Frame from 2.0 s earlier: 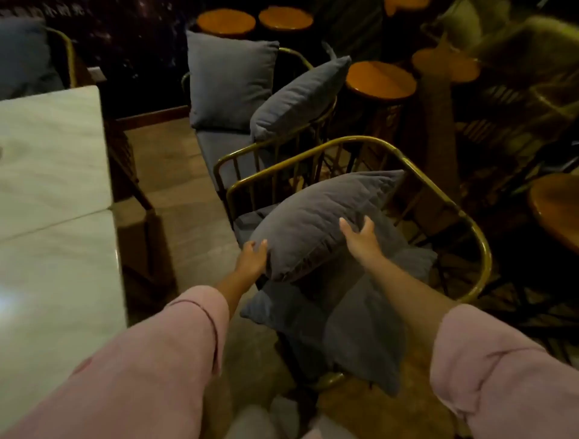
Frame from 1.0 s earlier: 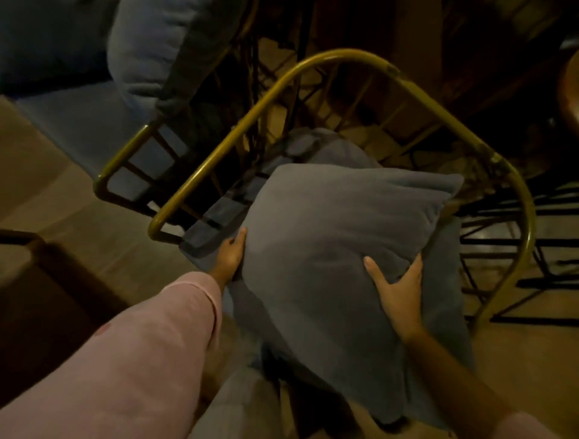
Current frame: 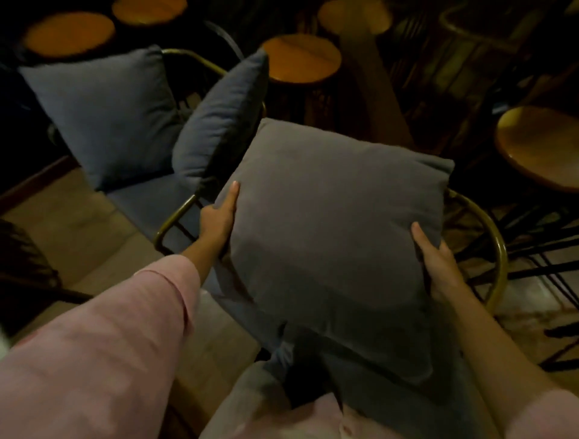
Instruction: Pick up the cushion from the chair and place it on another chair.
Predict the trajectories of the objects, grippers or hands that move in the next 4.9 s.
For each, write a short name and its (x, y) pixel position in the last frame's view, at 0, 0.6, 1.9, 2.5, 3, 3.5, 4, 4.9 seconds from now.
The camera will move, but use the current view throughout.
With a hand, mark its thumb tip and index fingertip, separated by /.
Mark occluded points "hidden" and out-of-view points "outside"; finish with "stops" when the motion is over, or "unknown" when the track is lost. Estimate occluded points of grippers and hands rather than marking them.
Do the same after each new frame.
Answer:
grey square cushion: (330, 237) (201, 129) (159, 105) stops
grey square cushion: (389, 398) (389, 398) (389, 398) (389, 398) (359, 312) (353, 306) (323, 271) (320, 282)
left hand: (236, 180)/(226, 201) (17, 68)/(54, 110) (167, 98)/(152, 84) (289, 249)/(285, 243) (307, 278)/(295, 292) (305, 263)/(292, 278) (296, 244)/(276, 231) (289, 267)/(267, 242)
right hand: (414, 221)/(419, 223) (220, 67)/(258, 72) (234, 131)/(247, 122) (389, 307)/(413, 314) (406, 315)/(439, 322) (417, 311)/(433, 322) (370, 295)/(374, 305) (357, 312)/(381, 329)

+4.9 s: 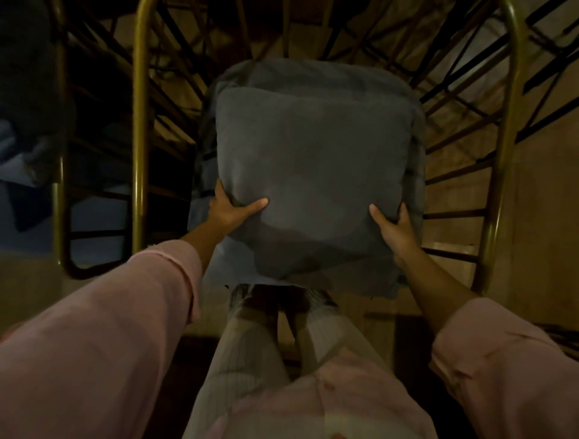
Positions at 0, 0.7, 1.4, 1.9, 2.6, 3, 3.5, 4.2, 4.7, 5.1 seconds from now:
grey square cushion: (309, 192) (303, 204) stops
left hand: (265, 198)/(218, 180) outside outside outside unknown
right hand: (369, 201)/(397, 200) (166, 94)/(185, 69) outside outside unknown

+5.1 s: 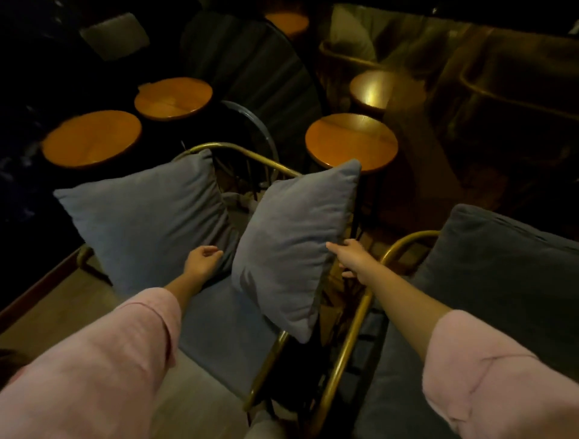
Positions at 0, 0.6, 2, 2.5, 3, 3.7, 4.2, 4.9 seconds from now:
blue-grey square cushion: (294, 244) (294, 239) (332, 312) outside outside (449, 369) stops
blue-grey square cushion: (149, 226) (149, 226) (149, 226) (149, 226) (149, 226) (149, 226) (149, 226) (161, 220)
left hand: (221, 256)/(216, 254) (245, 227)/(249, 237) (266, 246)/(272, 252) (442, 381)/(404, 346) (452, 394)/(393, 336) (187, 290)/(166, 276) (107, 239)/(104, 244) (117, 237)/(119, 248)
right hand: (327, 241)/(340, 243) (294, 238)/(335, 240) (421, 323)/(427, 318) outside outside (296, 295)/(294, 298) (190, 245)/(205, 248) (198, 194)/(217, 208)

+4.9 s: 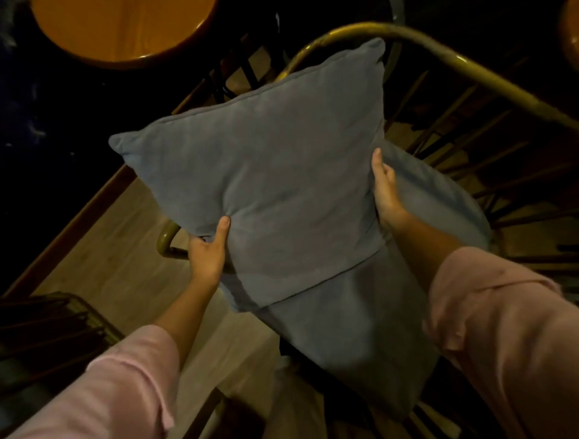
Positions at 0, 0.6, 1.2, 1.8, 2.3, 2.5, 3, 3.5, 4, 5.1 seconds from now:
blue-grey square cushion: outside outside outside outside outside outside outside outside outside (522, 107)
blue-grey square cushion: (280, 181) (348, 233) (350, 270) (351, 243) stops
left hand: (223, 216)/(219, 227) (299, 190)/(278, 187) (329, 237)/(298, 202) (439, 316)/(408, 274) outside outside outside outside outside/(551, 143) (449, 32)/(404, 23)
right hand: (375, 147)/(371, 162) (458, 266)/(454, 263) (431, 298)/(432, 303) outside outside outside outside outside outside outside

